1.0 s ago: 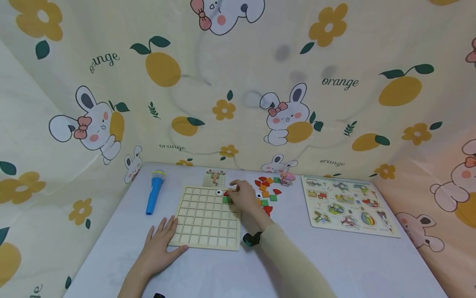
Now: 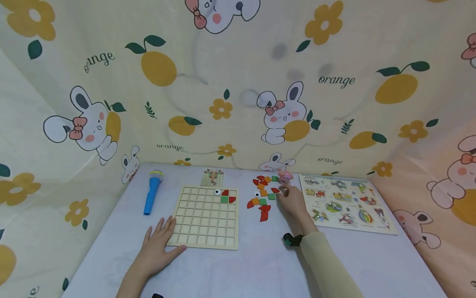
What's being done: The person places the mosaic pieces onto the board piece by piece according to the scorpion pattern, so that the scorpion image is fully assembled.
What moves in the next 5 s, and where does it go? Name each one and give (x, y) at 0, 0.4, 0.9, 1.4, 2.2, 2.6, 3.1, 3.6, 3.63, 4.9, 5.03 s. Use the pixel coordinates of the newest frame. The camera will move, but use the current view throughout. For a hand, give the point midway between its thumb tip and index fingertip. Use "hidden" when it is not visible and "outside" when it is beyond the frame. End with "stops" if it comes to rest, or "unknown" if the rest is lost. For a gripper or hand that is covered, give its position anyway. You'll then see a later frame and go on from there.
red quarter-circle mosaic piece: (275, 190) (275, 190) (274, 190) (273, 191) (255, 188) (229, 191) (220, 197) (219, 199) stops
right hand: (282, 191) (282, 191) (279, 191) (280, 192) (261, 188) (235, 191) (226, 196) (224, 198) stops

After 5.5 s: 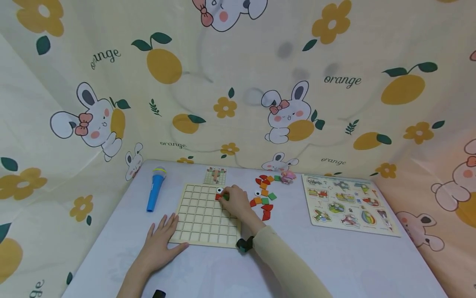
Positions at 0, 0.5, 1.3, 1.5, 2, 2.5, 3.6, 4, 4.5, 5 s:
white eye mosaic piece: (257, 194) (257, 194) (257, 194) (257, 194) (257, 194) (257, 194) (256, 193) (255, 192) (244, 189) (218, 187)
right hand: (224, 198) (222, 197) (231, 193) (239, 193) (264, 192) (278, 190) (258, 192) (258, 192) (247, 189) (222, 188)

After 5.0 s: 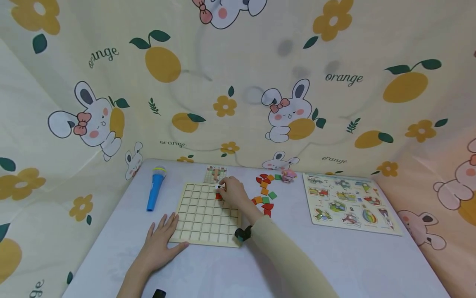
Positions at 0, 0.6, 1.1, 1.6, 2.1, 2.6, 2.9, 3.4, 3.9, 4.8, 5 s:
white eye mosaic piece: (219, 186) (205, 189) stops
right hand: (222, 188) (209, 188) (209, 188) (209, 187) (209, 187) (221, 184) (241, 188) (273, 195) (277, 204) stops

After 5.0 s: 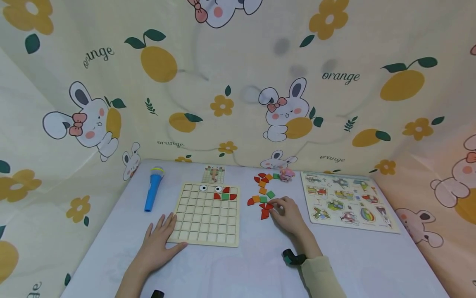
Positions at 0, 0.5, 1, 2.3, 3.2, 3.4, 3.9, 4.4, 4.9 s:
red quarter-circle mosaic piece: (269, 207) (269, 208) (271, 207) (267, 203) (209, 189) (204, 192) (202, 194) stops
right hand: (274, 206) (272, 207) (276, 207) (273, 203) (215, 190) (209, 192) stops

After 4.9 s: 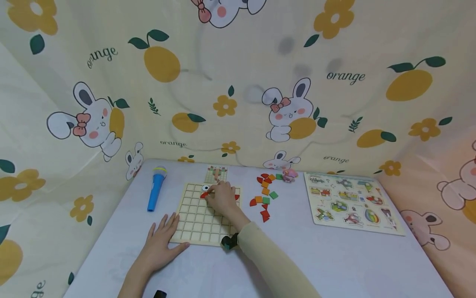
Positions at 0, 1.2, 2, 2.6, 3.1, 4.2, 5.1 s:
red quarter-circle mosaic piece: (265, 214) (265, 214) (265, 214) (265, 214) (265, 213) (264, 211) (231, 193)
right hand: (210, 194) (277, 191) (280, 197) (270, 208) (271, 214) (269, 210) (237, 194)

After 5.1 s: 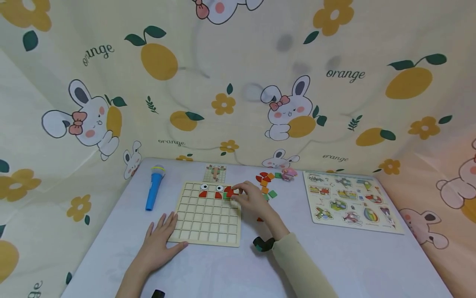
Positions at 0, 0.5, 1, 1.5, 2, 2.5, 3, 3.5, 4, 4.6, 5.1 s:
red quarter-circle mosaic piece: (230, 192) (211, 186) (201, 188) (198, 187) stops
right hand: (236, 193) (216, 186) (206, 186) (203, 185) (203, 185) (203, 188) (201, 187) stops

